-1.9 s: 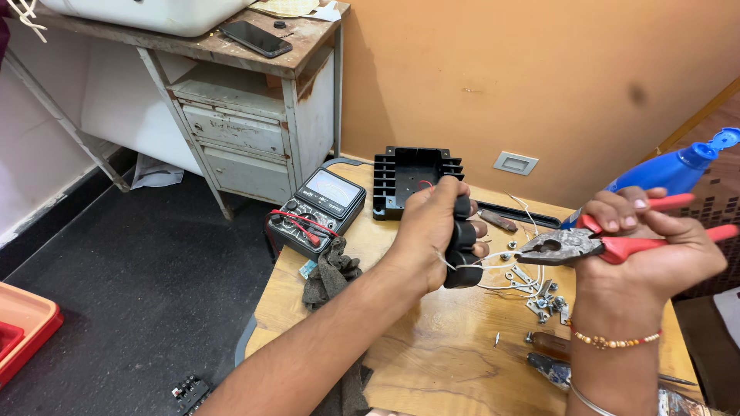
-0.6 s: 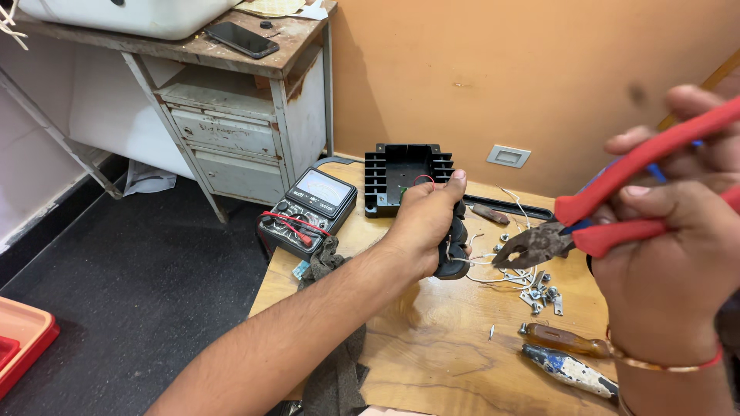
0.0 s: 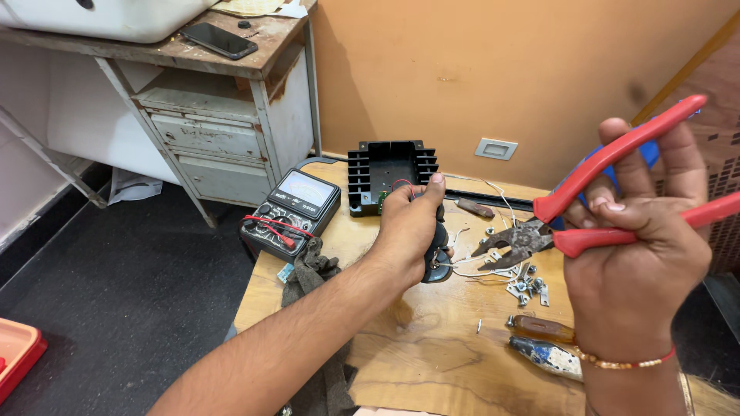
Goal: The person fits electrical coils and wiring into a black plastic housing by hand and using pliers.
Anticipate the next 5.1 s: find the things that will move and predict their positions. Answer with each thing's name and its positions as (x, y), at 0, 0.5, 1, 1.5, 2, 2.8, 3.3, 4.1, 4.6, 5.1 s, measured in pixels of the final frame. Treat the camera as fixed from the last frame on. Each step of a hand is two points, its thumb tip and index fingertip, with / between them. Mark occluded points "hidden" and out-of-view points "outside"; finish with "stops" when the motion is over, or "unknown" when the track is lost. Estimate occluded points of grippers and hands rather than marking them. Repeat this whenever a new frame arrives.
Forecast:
red-handled pliers: (572, 218) (557, 233) (542, 232) (541, 228) (606, 241) (608, 250) (591, 252) (590, 245) (629, 280) (567, 248)
black three-ring coil block with small circuit board: (436, 243) (444, 245) (448, 267) (448, 266) (425, 256) (425, 278) (418, 271) (418, 253) (402, 247) (414, 256)
short white wire: (446, 266) (452, 270) (447, 290) (449, 290) (432, 286) (425, 322) (425, 302) (422, 280) (400, 280) (411, 288)
left hand: (439, 175)/(436, 197) (452, 177)/(448, 199) (501, 212)/(489, 228) (496, 208)/(483, 225) (462, 210)/(437, 215) (442, 234)/(428, 233) (428, 214)/(412, 229) (415, 186)/(410, 209) (406, 185)/(396, 199) (417, 199)/(410, 214)
right hand: (616, 206)/(669, 126) (585, 231)/(642, 155) (556, 229)/(586, 108) (561, 209)/(595, 109) (670, 210)/(700, 180) (661, 230)/(656, 210) (635, 231)/(624, 226) (649, 228)/(633, 219) (727, 252)/(709, 199) (633, 219)/(592, 172)

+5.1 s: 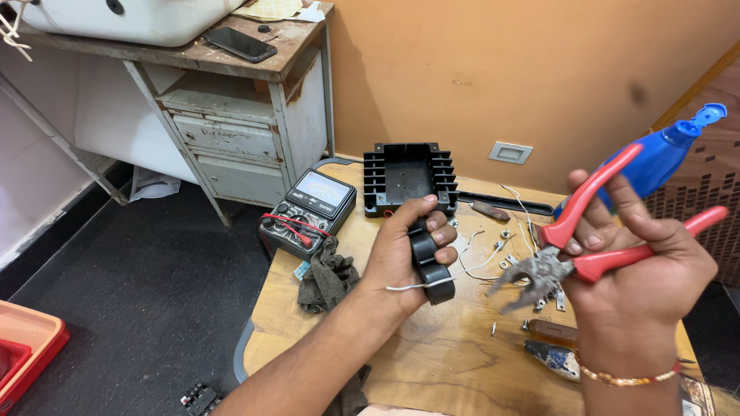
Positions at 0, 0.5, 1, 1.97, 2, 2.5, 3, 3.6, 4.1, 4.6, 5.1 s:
red-handled pliers: (582, 248) (568, 238) (567, 241) (555, 247) (554, 247) (568, 249) (570, 257) (559, 263) (587, 281) (591, 292) (574, 253)
black three-ring coil block with small circuit board: (427, 254) (429, 260) (432, 260) (439, 269) (439, 269) (427, 264) (431, 266) (445, 265) (438, 263) (427, 264) (431, 285)
short white wire: (423, 285) (425, 292) (430, 292) (433, 300) (434, 300) (431, 290) (434, 301) (448, 312) (446, 314) (433, 278) (430, 303)
left hand: (430, 198)/(423, 213) (432, 200)/(426, 215) (437, 200)/(429, 216) (451, 222)/(437, 234) (451, 223)/(437, 234) (436, 214)/(429, 226) (445, 220)/(437, 229) (462, 221)/(444, 232) (451, 218)/(436, 229) (442, 213)/(430, 225) (465, 243)/(445, 251)
right hand: (650, 220)/(608, 173) (622, 217)/(625, 157) (618, 216)/(612, 161) (600, 233)/(596, 201) (599, 234)/(593, 199) (609, 235)/(615, 181) (607, 248)/(627, 209) (596, 260)/(624, 225) (641, 294)/(663, 260) (657, 295)/(660, 257) (631, 210)/(609, 189)

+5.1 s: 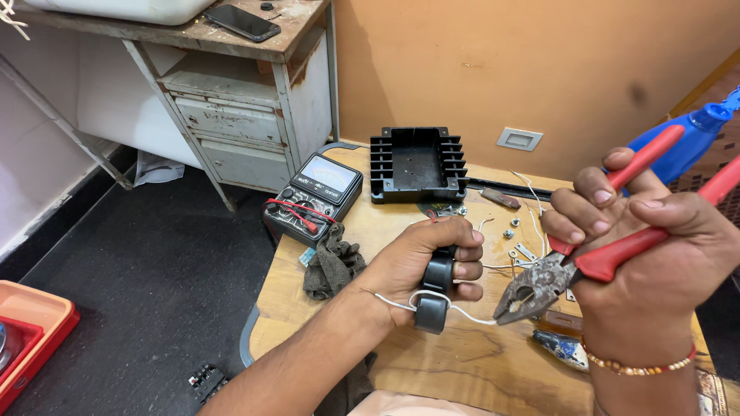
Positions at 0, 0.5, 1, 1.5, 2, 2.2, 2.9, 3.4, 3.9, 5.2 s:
red-handled pliers: (590, 248) (618, 262) (610, 239) (578, 246) (574, 255) (578, 267) (555, 290) (599, 247) (594, 221) (581, 222)
black three-ring coil block with small circuit board: (438, 277) (440, 272) (437, 275) (439, 275) (438, 274) (439, 274) (440, 259) (429, 226) (430, 188) (426, 172)
short white wire: (437, 296) (443, 319) (439, 321) (440, 327) (441, 327) (442, 327) (435, 304) (455, 251) (473, 204) (468, 208)
left hand: (475, 235)/(454, 243) (466, 223)/(451, 235) (464, 221)/(446, 237) (464, 221)/(443, 237) (462, 218)/(441, 235) (461, 222)/(443, 237) (453, 211)/(438, 213) (409, 178)/(403, 187) (445, 166)/(401, 162) (436, 138)/(408, 136)
right hand: (654, 204)/(630, 182) (698, 243)/(685, 202) (695, 195)/(692, 154) (646, 233)/(617, 166) (637, 242)/(625, 186) (648, 259)/(643, 224) (542, 309)/(595, 246) (689, 215)/(706, 195) (673, 212)/(697, 186) (624, 218)/(692, 195)

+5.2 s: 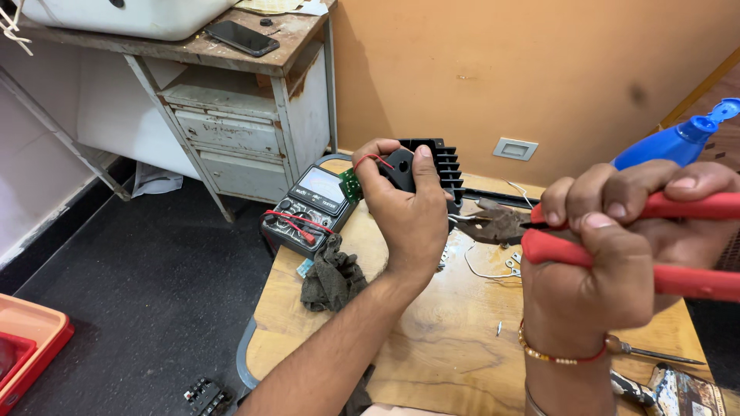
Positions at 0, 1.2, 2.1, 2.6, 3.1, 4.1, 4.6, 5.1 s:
red-handled pliers: (567, 231) (595, 249) (588, 221) (580, 225) (561, 230) (470, 319) (585, 282) (594, 220)
black three-ring coil block with small circuit board: (416, 183) (424, 183) (466, 233) (469, 243) (473, 250) (462, 175) (445, 191) (457, 212)
short white wire: (457, 218) (454, 210) (435, 285) (442, 293) (448, 301) (462, 267) (460, 228) (466, 257)
left hand: (425, 149)/(398, 147) (418, 138)/(392, 140) (478, 210)/(470, 187) (486, 222)/(479, 197) (493, 229)/(494, 210) (474, 170)/(458, 149) (452, 160)/(432, 149) (470, 182)/(449, 169)
right hand: (608, 227)/(671, 205) (690, 250)/(688, 234) (647, 201)/(675, 134) (637, 213)/(653, 122) (610, 228)/(615, 131) outside/(436, 402) (603, 285)/(650, 237) (650, 197)/(653, 154)

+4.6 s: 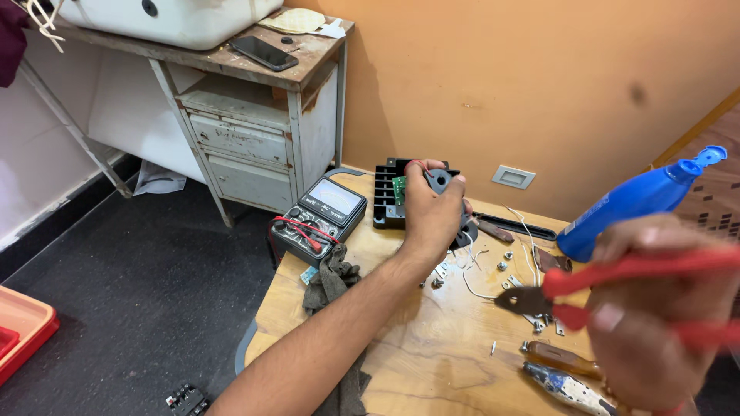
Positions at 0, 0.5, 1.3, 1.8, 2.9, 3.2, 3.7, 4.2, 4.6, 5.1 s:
red-handled pliers: (584, 298) (594, 241) (576, 227) (586, 284) (667, 318) (606, 307) (607, 305) (631, 319) stops
black three-ring coil block with small circuit board: (452, 206) (462, 228) (473, 241) (458, 217) (456, 249) (459, 253) (459, 250) (444, 229) (427, 230) (431, 227)
short white wire: (465, 243) (469, 271) (472, 278) hidden (462, 296) (460, 300) (474, 304) (460, 270) (465, 314) (522, 269)
left hand: (461, 177)/(442, 166) (476, 200)/(457, 186) (487, 218)/(470, 205) (464, 194)/(450, 178) (480, 216)/(463, 204) (482, 223)/(470, 210) (477, 213)/(458, 203) (466, 195)/(443, 191) (438, 188)/(416, 184) (445, 176)/(420, 174)
right hand: (600, 302)/(645, 260) (647, 225)/(650, 185) (624, 213)/(632, 165) (618, 270)/(633, 230) (610, 328)/(631, 297) (557, 318)/(586, 294) (564, 308)/(588, 266) (458, 285)/(462, 290) (474, 336)/(478, 328) (527, 265)/(515, 280)

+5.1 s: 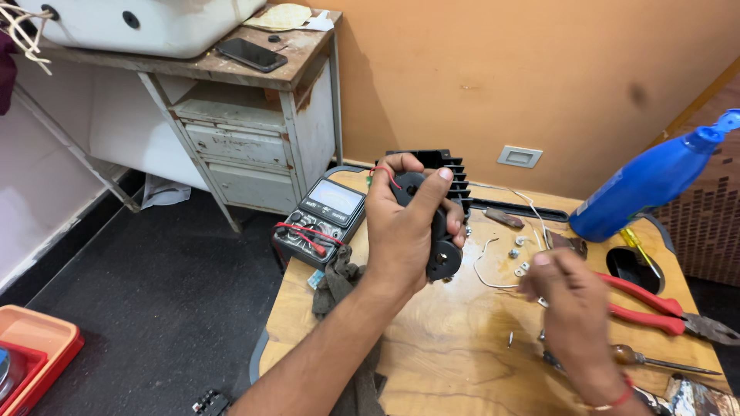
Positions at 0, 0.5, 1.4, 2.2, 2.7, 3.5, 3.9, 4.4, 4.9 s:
black three-ring coil block with small circuit board: (434, 226) (431, 265) (470, 293) (506, 288) (466, 308) (466, 293) (450, 298) (455, 299) (459, 300)
short white wire: (535, 261) (579, 219) (562, 239) stops
brown-handled screwdriver: (624, 355) (624, 355) (624, 355) (624, 355) (624, 355) (624, 355) (624, 355) (625, 339) (631, 259)
left hand: (444, 171)/(417, 170) (457, 221)/(439, 213) (424, 225)/(471, 237) (450, 270)/(449, 246) (431, 292)/(434, 278) (444, 314)/(438, 278) (425, 307)/(422, 279) (437, 315)/(436, 280) (472, 324)/(479, 289)
right hand: (540, 255)/(527, 271) (594, 220)/(592, 214) (485, 340)/(504, 301) (526, 318)/(528, 277) (481, 330)/(484, 298) (551, 269)/(556, 255) (647, 304)/(653, 296) (616, 356)/(600, 326) (706, 233)/(655, 245)

